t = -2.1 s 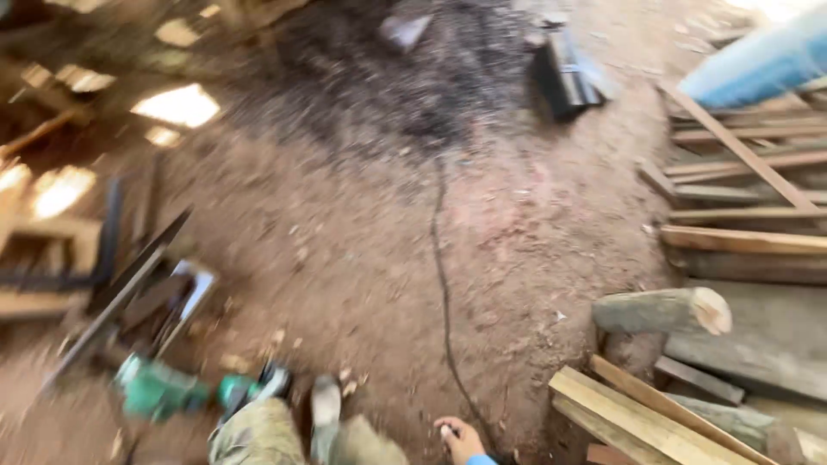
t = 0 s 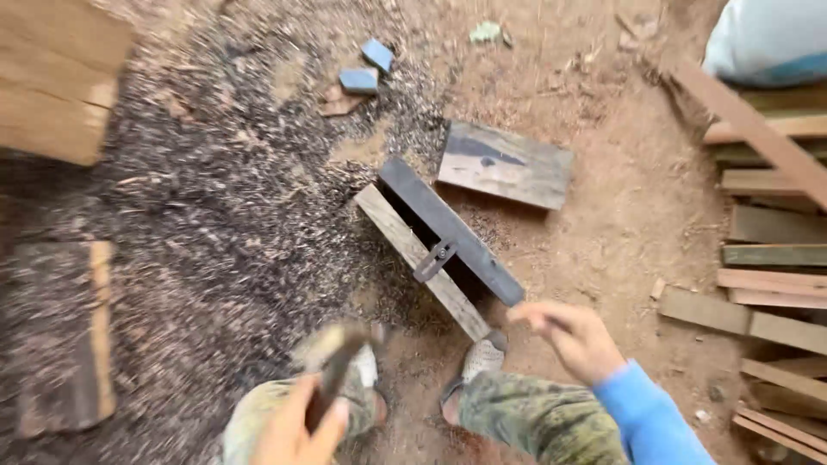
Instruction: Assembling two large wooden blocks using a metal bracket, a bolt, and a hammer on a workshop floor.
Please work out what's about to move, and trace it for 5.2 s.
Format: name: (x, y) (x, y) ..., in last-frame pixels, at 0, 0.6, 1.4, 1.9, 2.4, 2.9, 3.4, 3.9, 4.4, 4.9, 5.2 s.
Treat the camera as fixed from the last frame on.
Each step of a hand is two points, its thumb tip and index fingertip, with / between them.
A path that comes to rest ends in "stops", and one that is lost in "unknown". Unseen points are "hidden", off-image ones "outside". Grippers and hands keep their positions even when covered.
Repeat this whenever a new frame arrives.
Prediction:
claw hammer: (331, 377) (422, 250) (422, 249) (447, 259) (428, 285) (438, 284) (433, 279) (417, 254) (424, 301) (410, 294) (412, 299)
slotted metal bracket: (434, 262) (445, 272) (452, 283) (457, 284) (457, 260) (455, 267) (454, 274) (452, 282) (448, 283) (443, 278) (442, 280)
thin metal punch: (553, 322) (469, 259) (463, 269) (464, 273) hidden hidden hidden (469, 262) (484, 264) (485, 263) hidden
small round metal bearing: (439, 254) (439, 254) hidden hidden hidden hidden hidden (463, 264) (457, 269) stops
left hand: (338, 427)/(332, 416) (435, 272)/(427, 258) (436, 266)/(426, 264) (450, 265)/(440, 246) (435, 298)/(469, 251) (442, 302)/(475, 252) (449, 290)/(480, 243) (439, 271)/(420, 265) (446, 315)/(425, 302) (431, 304)/(412, 288) (436, 312)/(415, 304)
right hand: (535, 325)/(519, 317) (466, 266)/(461, 261) (461, 275)/(457, 270) (466, 279)/(458, 273) (477, 283)/(468, 278) (467, 280)/(462, 268) (471, 283)/(463, 279) (468, 266)/(461, 262) (471, 268)/(481, 265) (472, 277)/(487, 267) (470, 277)/(488, 267)

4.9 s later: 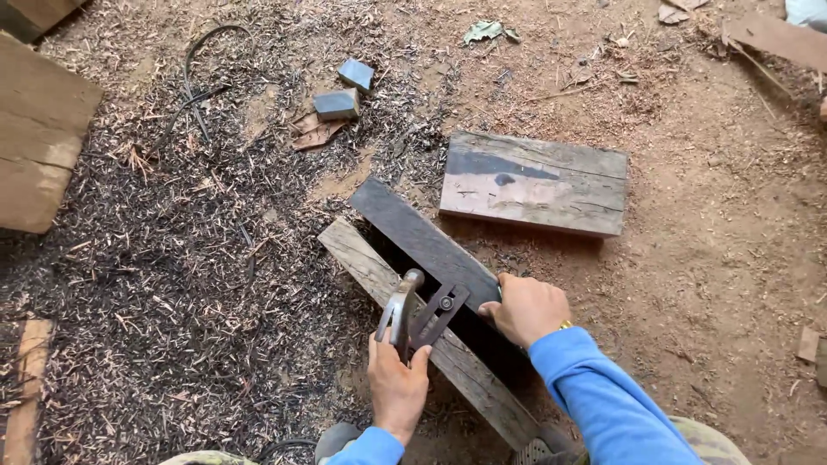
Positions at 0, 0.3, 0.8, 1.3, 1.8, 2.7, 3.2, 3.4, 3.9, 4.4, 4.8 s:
claw hammer: (399, 333) (404, 336) (401, 341) (394, 331) (405, 336) (415, 338) (413, 337) (409, 342) (410, 341) (408, 343) (411, 350)
slotted metal bracket: (438, 316) (438, 316) (432, 323) (445, 335) (454, 334) (466, 337) (460, 343) (458, 342) (461, 338) (461, 341) (456, 345)
dark wooden block: (448, 264) (450, 260) (447, 269) (448, 302) (470, 310) (472, 339) (432, 343) stops
light wooden block: (428, 333) (428, 333) (428, 333) (406, 359) (418, 365) (420, 395) (351, 428) (326, 434) (310, 453) stops
thin metal punch: (499, 289) hidden hidden hidden hidden hidden hidden hidden hidden (512, 307) (490, 321)
small round metal bearing: (446, 304) (445, 303) (440, 310) (451, 329) (458, 329) (469, 334) (466, 333) (464, 332) (464, 334) (466, 337) (463, 340)
left hand: (427, 347)/(402, 325) (434, 355)/(409, 342) (436, 354)/(408, 331) (429, 341)/(389, 335) (433, 338)/(394, 335) (440, 337)/(410, 341) (442, 337)/(413, 337) (435, 341)/(408, 338) (437, 340)/(405, 343) (429, 340)/(400, 342) (432, 349)/(411, 355)
right hand: (481, 309)/(502, 294) (479, 309)/(505, 294) (478, 312)/(499, 303) (496, 329)/(509, 312) (509, 333)/(527, 311) (499, 337)/(479, 299) (482, 340)/(452, 312) (481, 343)/(453, 313) (487, 341)/(471, 291) (513, 318)/(505, 316) (487, 343)/(465, 325)

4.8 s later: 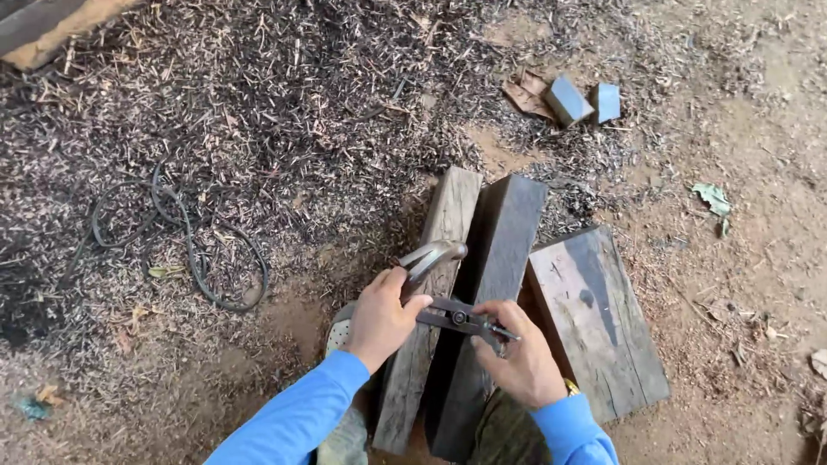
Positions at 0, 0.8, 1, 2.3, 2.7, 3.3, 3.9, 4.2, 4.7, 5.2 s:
claw hammer: (411, 280) (400, 292) (393, 309) (400, 331) (419, 382) (397, 353) (420, 358) (448, 372) (409, 349) (421, 347)
slotted metal bracket: (451, 315) (443, 312) (445, 312) (458, 302) (445, 292) (444, 293) (450, 306) (451, 285) (445, 301) (447, 301)
thin metal punch: (499, 331) (477, 318) (478, 318) (482, 300) (467, 304) hidden hidden hidden hidden hidden
left hand: (428, 297)/(405, 282) (419, 302)/(403, 279) (398, 327)/(389, 303) (411, 344)/(388, 332) (444, 387)/(431, 351) (437, 382)/(432, 351) (450, 359)/(429, 334) (473, 397)/(472, 352) (434, 346)/(417, 331) (456, 346)/(434, 331)
right hand: (477, 340)/(479, 312) (476, 325)/(468, 311) (477, 322)/(471, 312) (480, 305)/(478, 294) (482, 304)/(467, 294) (473, 323)/(466, 296) (486, 325)/(481, 315) (480, 293)/(475, 282) (483, 314)/(478, 296) (482, 312)/(475, 305)

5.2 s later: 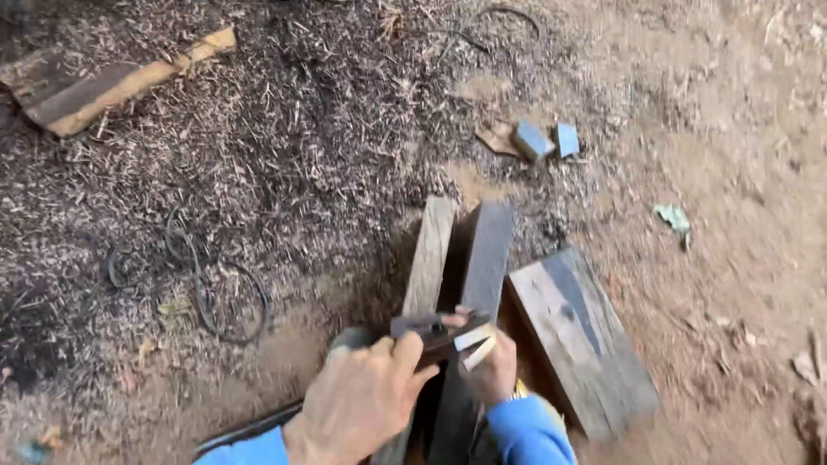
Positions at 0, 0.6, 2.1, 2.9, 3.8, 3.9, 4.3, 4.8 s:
claw hammer: (388, 368) (361, 331) (335, 324) stops
slotted metal bracket: (424, 325) (445, 308) (446, 328) (444, 315) (447, 390) (450, 404) (448, 384) (448, 384)
thin metal punch: hidden hidden (502, 385) (514, 375) hidden hidden hidden hidden
small round metal bearing: hidden hidden (494, 341) (520, 327) (595, 344) (608, 341) (625, 337) (625, 337)
left hand: (424, 366)/(401, 351) (387, 350)/(365, 334) (475, 352)/(481, 331) (478, 406)/(473, 381) (443, 393)/(441, 356) (439, 422)/(451, 377) (446, 320)/(443, 299) (445, 334)/(445, 314)
right hand: (460, 333)/(452, 326) (482, 306)/(479, 293) (477, 347)/(473, 347) (502, 333)/(498, 339) (590, 346)/(621, 344) (589, 336)/(605, 332) (507, 330)/(517, 324) (479, 339)/(518, 296)

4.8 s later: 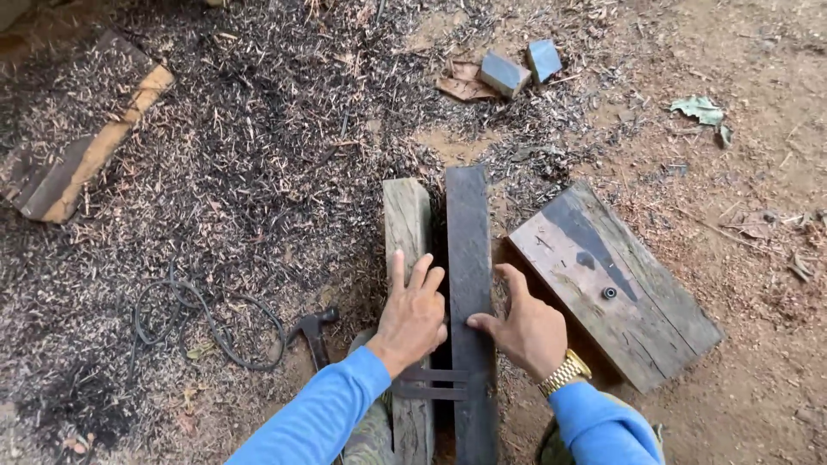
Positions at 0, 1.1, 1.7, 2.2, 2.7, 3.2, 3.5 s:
dark wooden block: (472, 314) (449, 311) stops
left hand: (437, 324)/(432, 305) (399, 301)/(419, 323) (418, 317)/(416, 306) (421, 318)/(405, 328) (423, 307)/(413, 318) (420, 308)/(413, 318) (414, 313)/(414, 318)
right hand: (469, 322)/(500, 267) (445, 340)/(438, 290) (443, 324)/(444, 290) (435, 329)/(441, 304) (428, 347)/(437, 315) (426, 347)/(436, 309) (426, 348)/(433, 304)

